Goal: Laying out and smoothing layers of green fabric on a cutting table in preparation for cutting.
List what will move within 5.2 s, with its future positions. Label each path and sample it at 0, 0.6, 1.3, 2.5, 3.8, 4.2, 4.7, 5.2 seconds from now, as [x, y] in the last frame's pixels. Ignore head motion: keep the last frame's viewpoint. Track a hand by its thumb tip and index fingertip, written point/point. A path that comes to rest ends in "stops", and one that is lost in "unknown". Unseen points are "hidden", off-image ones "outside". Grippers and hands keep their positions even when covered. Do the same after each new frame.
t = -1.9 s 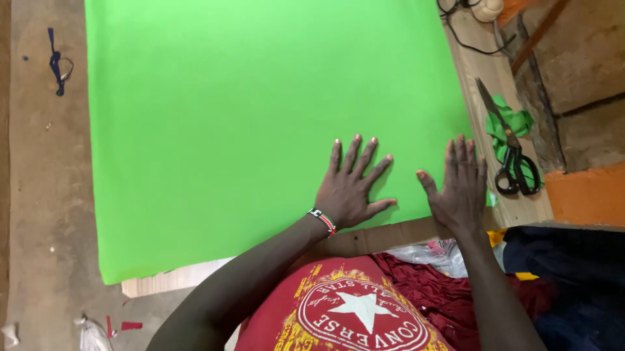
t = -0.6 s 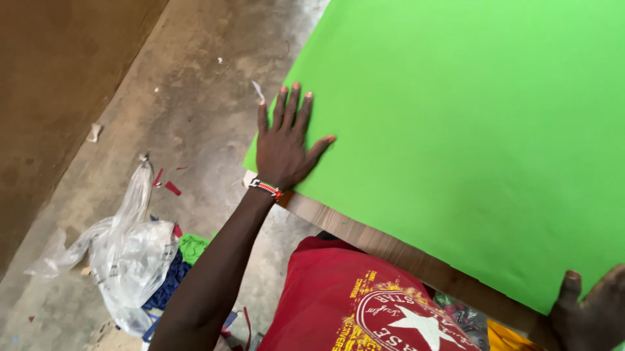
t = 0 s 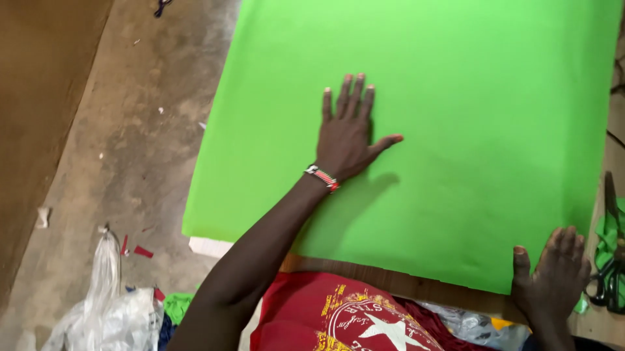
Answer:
left hand: [400, 137]/[371, 84] [427, 144]/[408, 83] [430, 145]/[407, 87] [409, 100]/[405, 80] [400, 31]/[382, 68] [391, 20]/[376, 60] [395, 27]/[380, 66] [417, 78]/[399, 82]
right hand: [520, 249]/[561, 230] [516, 246]/[558, 226] [416, 100]/[442, 69] [409, 80]/[443, 51] [412, 83]/[446, 55] stops

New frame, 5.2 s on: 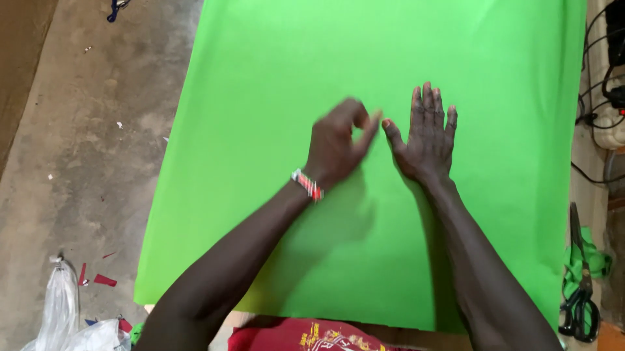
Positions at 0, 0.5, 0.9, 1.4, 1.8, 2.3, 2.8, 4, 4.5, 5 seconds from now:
left hand: [383, 127]/[364, 130] [398, 281]/[394, 206] [391, 270]/[392, 209] [392, 268]/[392, 212] [341, 271]/[329, 233] [310, 284]/[288, 236] [310, 273]/[281, 262] [312, 279]/[290, 227] [311, 282]/[291, 227] [312, 283]/[292, 235]
right hand: [381, 121]/[415, 91] [374, 150]/[405, 113] [378, 287]/[415, 257] [375, 289]/[412, 261] [376, 291]/[409, 260] [375, 296]/[409, 263] [374, 306]/[406, 269] [375, 304]/[408, 265] [376, 295]/[409, 255] [387, 294]/[411, 267]

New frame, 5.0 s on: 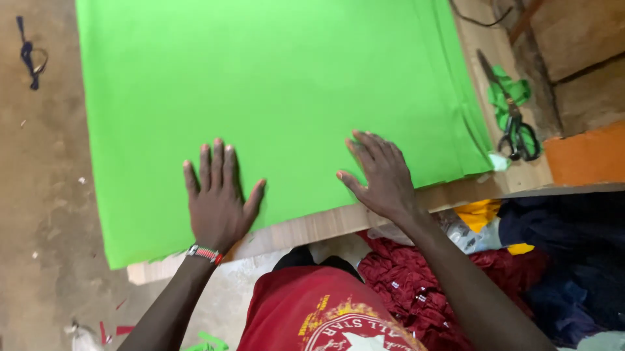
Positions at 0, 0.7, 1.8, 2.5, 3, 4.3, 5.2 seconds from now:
green fabric sheet: [278, 102] [278, 102] [310, 104] [307, 91] [286, 77] [296, 110] [296, 110]
left hand: [265, 183]/[231, 150] [299, 173]/[274, 126] [492, 124]/[478, 120] [508, 120]/[492, 122] [494, 126]/[488, 131] outside outside
right hand: [341, 175]/[351, 143] [483, 140]/[493, 132] [490, 144]/[489, 147] [499, 77]/[495, 76] [413, 71]/[410, 38] [433, 54]/[446, 23] [460, 125]/[484, 83]

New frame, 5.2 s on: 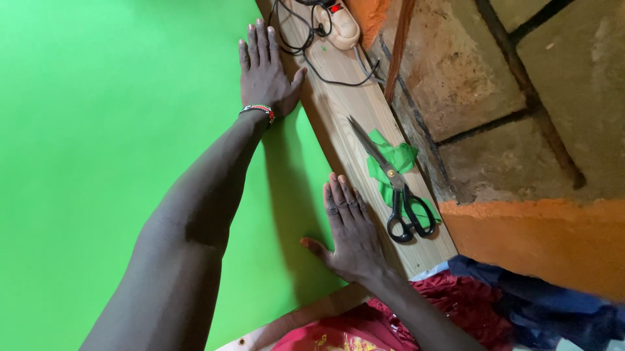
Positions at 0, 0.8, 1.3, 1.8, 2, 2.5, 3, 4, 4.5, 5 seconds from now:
right hand: [302, 242]/[326, 185] [303, 240]/[329, 182] [303, 235]/[329, 178] [306, 234]/[329, 180] [306, 230]/[329, 177] unknown

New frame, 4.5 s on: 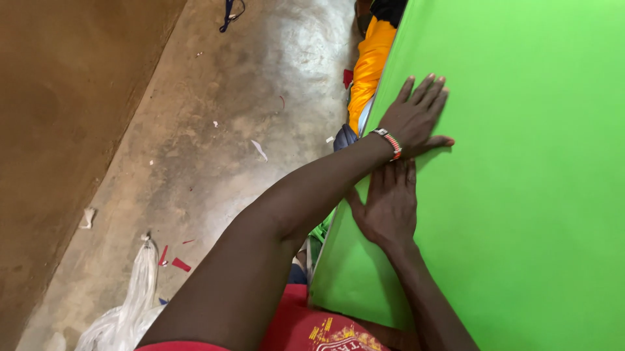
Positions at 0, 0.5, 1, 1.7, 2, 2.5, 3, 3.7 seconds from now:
left hand: [458, 142]/[446, 92] [461, 143]/[448, 89] [443, 139]/[422, 103] [305, 173]/[292, 124] [326, 223]/[302, 148] [369, 234]/[358, 180] [404, 233]/[413, 186] [538, 208]/[518, 169]
right hand: [347, 188]/[374, 161] [348, 184]/[374, 160] [352, 188]/[378, 151] [268, 210]/[284, 187] [262, 235]/[279, 207] [384, 230]/[428, 213] [404, 237]/[429, 214] [576, 279]/[587, 256]

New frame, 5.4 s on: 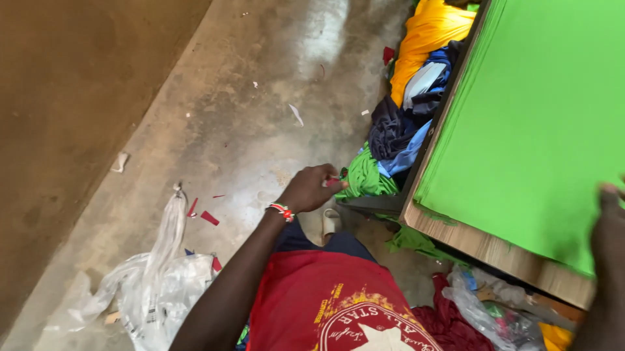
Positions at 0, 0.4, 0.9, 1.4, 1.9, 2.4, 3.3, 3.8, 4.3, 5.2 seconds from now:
green fabric sheet: hidden hidden hidden hidden hidden hidden [318, 72] [322, 82] [298, 95] [352, 62]
left hand: [347, 186]/[337, 180] [276, 176]/[274, 170] [279, 174]/[279, 169] [359, 200]/[356, 188] [330, 193]/[326, 183] [283, 194]/[281, 189] [303, 157]/[312, 144] [255, 147]/[263, 126] [218, 114]/[218, 101] [334, 169]/[333, 166]
right hand: [590, 176]/[604, 166] [351, 125]/[365, 106] [441, 143]/[479, 134] [427, 150]/[472, 133] [424, 149]/[460, 130] [426, 151]/[458, 134] [315, 124]/[321, 122] [340, 143]/[345, 146] [361, 182]/[366, 189] [351, 143]/[349, 154]

